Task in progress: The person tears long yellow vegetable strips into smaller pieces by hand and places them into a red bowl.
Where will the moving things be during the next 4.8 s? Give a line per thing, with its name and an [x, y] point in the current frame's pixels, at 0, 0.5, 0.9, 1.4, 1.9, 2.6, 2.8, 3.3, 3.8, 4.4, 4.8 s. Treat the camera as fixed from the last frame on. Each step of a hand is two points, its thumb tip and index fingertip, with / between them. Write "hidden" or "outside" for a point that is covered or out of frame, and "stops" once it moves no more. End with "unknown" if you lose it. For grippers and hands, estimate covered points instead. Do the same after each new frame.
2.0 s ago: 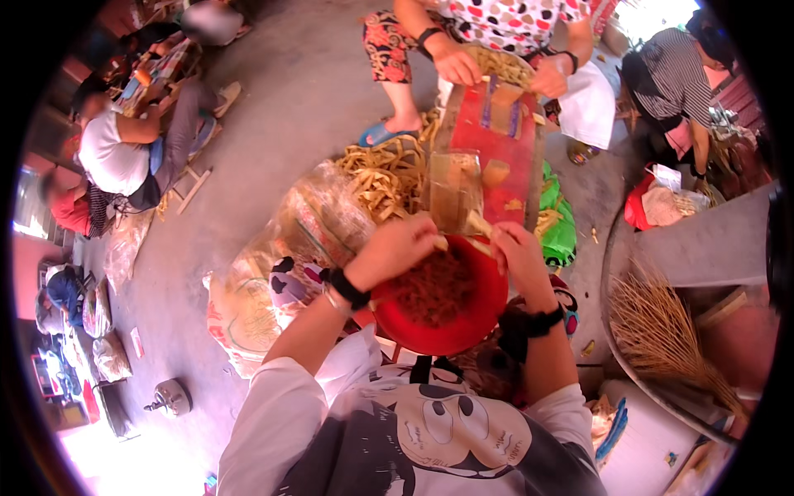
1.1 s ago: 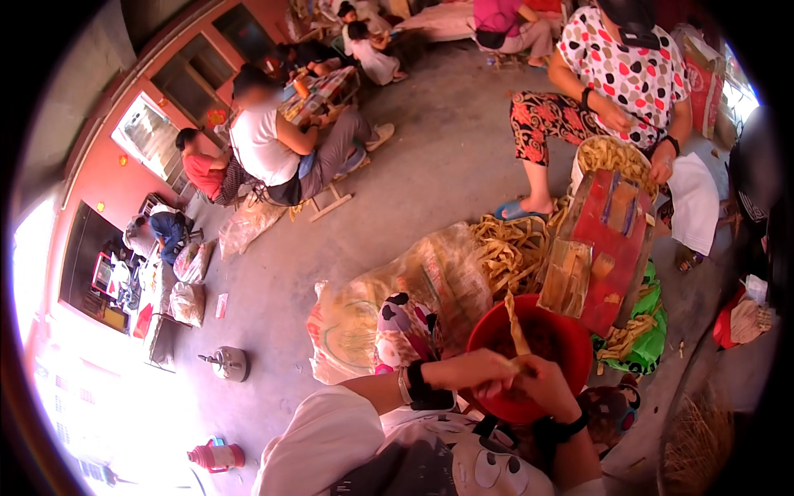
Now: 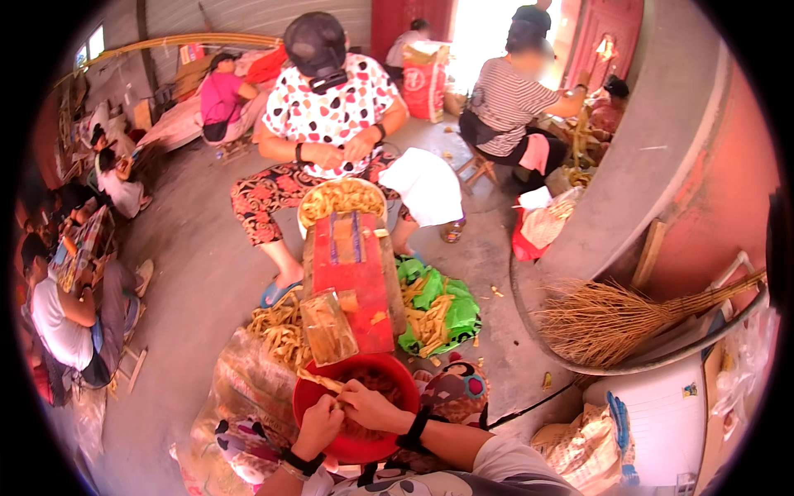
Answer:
long yellow vegetable strip: [328, 383] [332, 397] [345, 399] [321, 465] [348, 425] [358, 378] [340, 413] [346, 418] [362, 424] [371, 428] [355, 418]
left hand: [351, 422]/[347, 420] [354, 424]/[349, 421] [342, 425]/[346, 433] [331, 448]/[342, 451] [343, 440]/[340, 439] [349, 396]/[343, 386] [345, 429]/[347, 411] [351, 451]/[351, 450] [361, 441]/[369, 439] [377, 437]/[376, 427] [376, 432]/[371, 426]
right hand: [356, 422]/[352, 415] [361, 417]/[353, 416] [381, 415]/[380, 416] [359, 466]/[365, 470] [387, 430]/[390, 431] [392, 379]/[394, 389] [370, 425]/[370, 434] [376, 435]/[354, 427] [388, 435]/[376, 420] [388, 425]/[377, 422] [385, 429]/[382, 421]

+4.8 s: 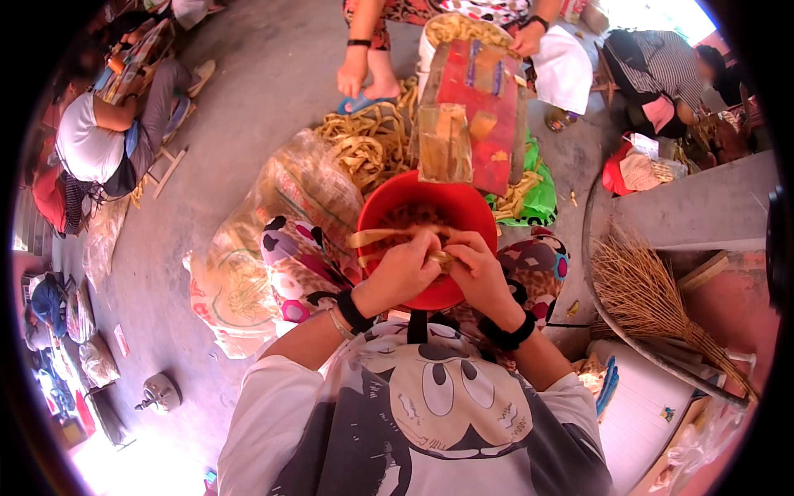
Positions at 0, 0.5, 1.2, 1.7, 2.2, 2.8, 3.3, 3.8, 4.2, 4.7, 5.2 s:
long yellow vegetable strip: [434, 252] [443, 256] [449, 242] [460, 202] [462, 206] [444, 227] [437, 239] [449, 243] [440, 243] [448, 242] [441, 249]
left hand: [450, 275]/[448, 266] [437, 271]/[433, 274] [448, 251]/[445, 250] [442, 190]/[435, 185] [430, 198]/[423, 181] [442, 241]/[456, 225] [453, 286]/[452, 289] [452, 264]/[455, 256] [445, 256]/[445, 246] [433, 253]/[428, 253] [437, 241]/[441, 249]
right hand: [462, 275]/[461, 265] [484, 269]/[475, 273] [476, 252]/[475, 255] [484, 197]/[483, 200] [485, 197]/[482, 191] [468, 238]/[460, 231] [463, 268]/[448, 254] [473, 251]/[464, 255] [459, 262]/[452, 246] [483, 254]/[478, 258] [474, 252]/[472, 256]

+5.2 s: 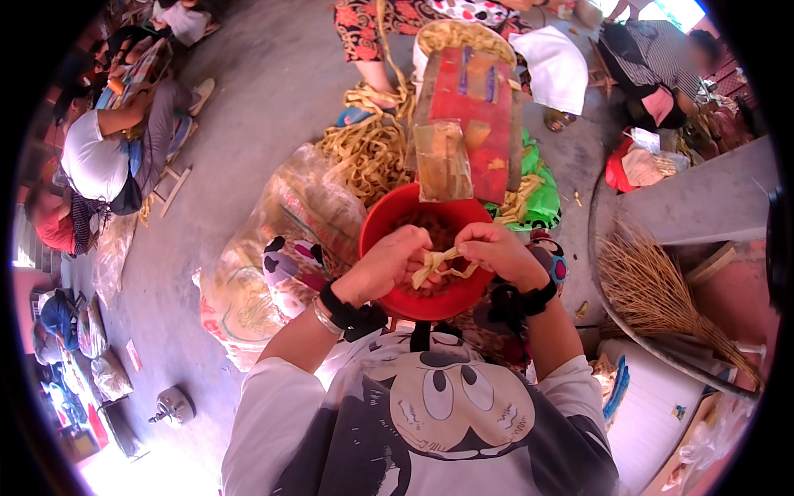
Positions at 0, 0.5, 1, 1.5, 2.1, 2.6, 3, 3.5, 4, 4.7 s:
long yellow vegetable strip: [442, 260] [443, 249] [482, 190] [452, 222] [449, 254] [453, 254] [448, 248] [452, 242] [456, 256] [448, 247]
left hand: [438, 253]/[442, 261] [437, 260]/[435, 261] [431, 206]/[429, 204] [434, 245]/[437, 227] [450, 279]/[453, 289] [456, 258]/[458, 247] [453, 267]/[454, 260] [457, 263]/[452, 262] [445, 275]/[442, 278] [441, 262]/[436, 261]
right hand: [475, 262]/[473, 266] [476, 255]/[473, 258] [499, 202]/[500, 206] [477, 237]/[467, 241] [462, 278]/[451, 265] [480, 252]/[470, 251] [457, 270]/[454, 258] [478, 264]/[466, 258] [487, 267]/[483, 271] [475, 266]/[473, 268]

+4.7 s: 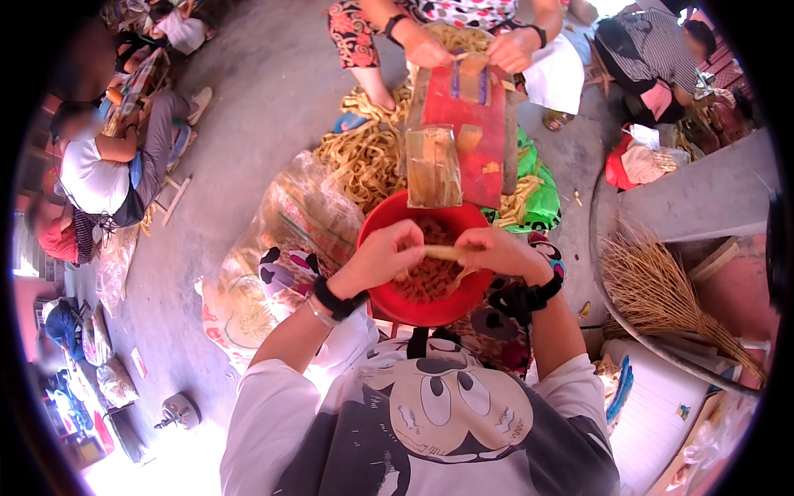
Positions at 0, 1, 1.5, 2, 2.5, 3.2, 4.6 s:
long yellow vegetable strip: [444, 253] [473, 185] [441, 247] [446, 253] [461, 264] [447, 268] [447, 278]
left hand: [437, 268]/[433, 267] [423, 206]/[425, 208] [420, 252]/[431, 240] [442, 268]/[451, 268] [452, 288]/[458, 279] [452, 279]/[450, 272] [443, 281]/[441, 281]
right hand: [471, 271]/[470, 274] [496, 205]/[495, 210] [473, 285]/[468, 285] [464, 278]/[458, 264] [475, 280]/[464, 281] [468, 287]/[462, 276] [479, 286]/[473, 277]

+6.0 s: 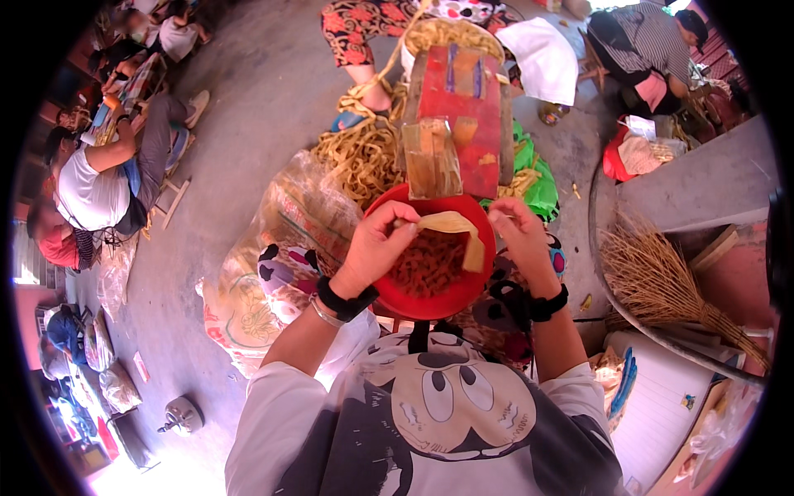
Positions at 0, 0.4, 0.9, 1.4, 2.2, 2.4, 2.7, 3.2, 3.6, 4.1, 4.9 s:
long yellow vegetable strip: [452, 224] [462, 249] [473, 236] [458, 243] [443, 262] [434, 260] [436, 259] [435, 271] [432, 262] [468, 179] [435, 180]
left hand: [430, 248]/[431, 241] [459, 292]/[457, 275] [461, 273]/[466, 272] [469, 273]/[477, 263] [443, 273]/[440, 269] [433, 269]/[429, 272] [423, 274]/[423, 286] [440, 281]/[438, 281] [430, 282]/[424, 277] [419, 196]/[415, 191] [436, 199]/[434, 192]
right hand: [503, 234]/[495, 220] [494, 252]/[474, 241] [490, 265]/[473, 249] [478, 261]/[471, 260] [466, 281]/[453, 282] [470, 276]/[459, 278] [484, 273]/[481, 282] [469, 281]/[467, 291] [475, 272]/[473, 278] [491, 197]/[490, 193] [459, 195]/[459, 191]

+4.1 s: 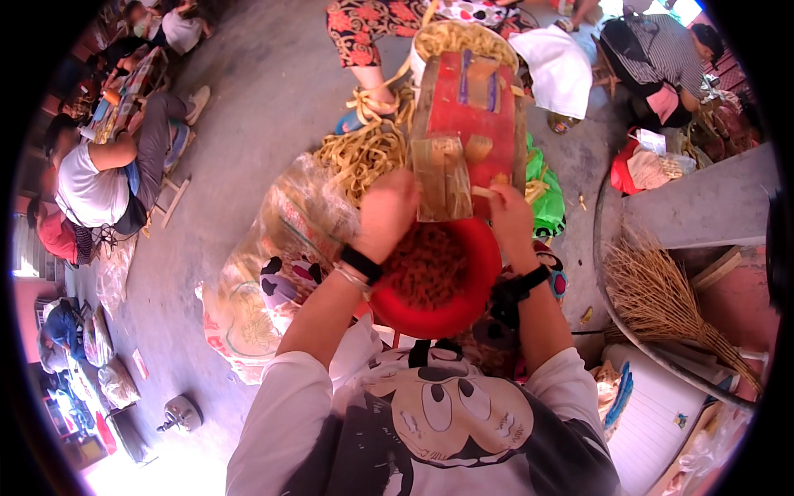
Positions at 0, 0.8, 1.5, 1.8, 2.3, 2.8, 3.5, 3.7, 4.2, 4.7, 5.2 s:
long yellow vegetable strip: [480, 192] [446, 193] [448, 249] [434, 267] [430, 249] hidden hidden hidden hidden hidden hidden
long yellow vegetable strip: hidden hidden hidden hidden [463, 265] [456, 257] [438, 266] [478, 255] [484, 294] [479, 292] [433, 287]
left hand: [429, 208]/[425, 203] [446, 213]/[445, 205] [458, 250]/[462, 248] [438, 272]/[450, 248] [444, 279]/[446, 256] [403, 270]/[401, 262] [429, 288]/[445, 275] [427, 284]/[448, 261] [472, 304]/[478, 258] [473, 285]/[480, 259] [455, 274]/[455, 265]
right hand: [502, 211]/[501, 206] [470, 210]/[470, 204] [490, 245]/[484, 240] [558, 226]/[549, 223] [465, 282]/[458, 283] [478, 277]/[476, 271] [467, 276]/[461, 264] [542, 256]/[525, 252] [595, 280]/[566, 301] [586, 265]/[556, 283] [484, 290]/[469, 264]

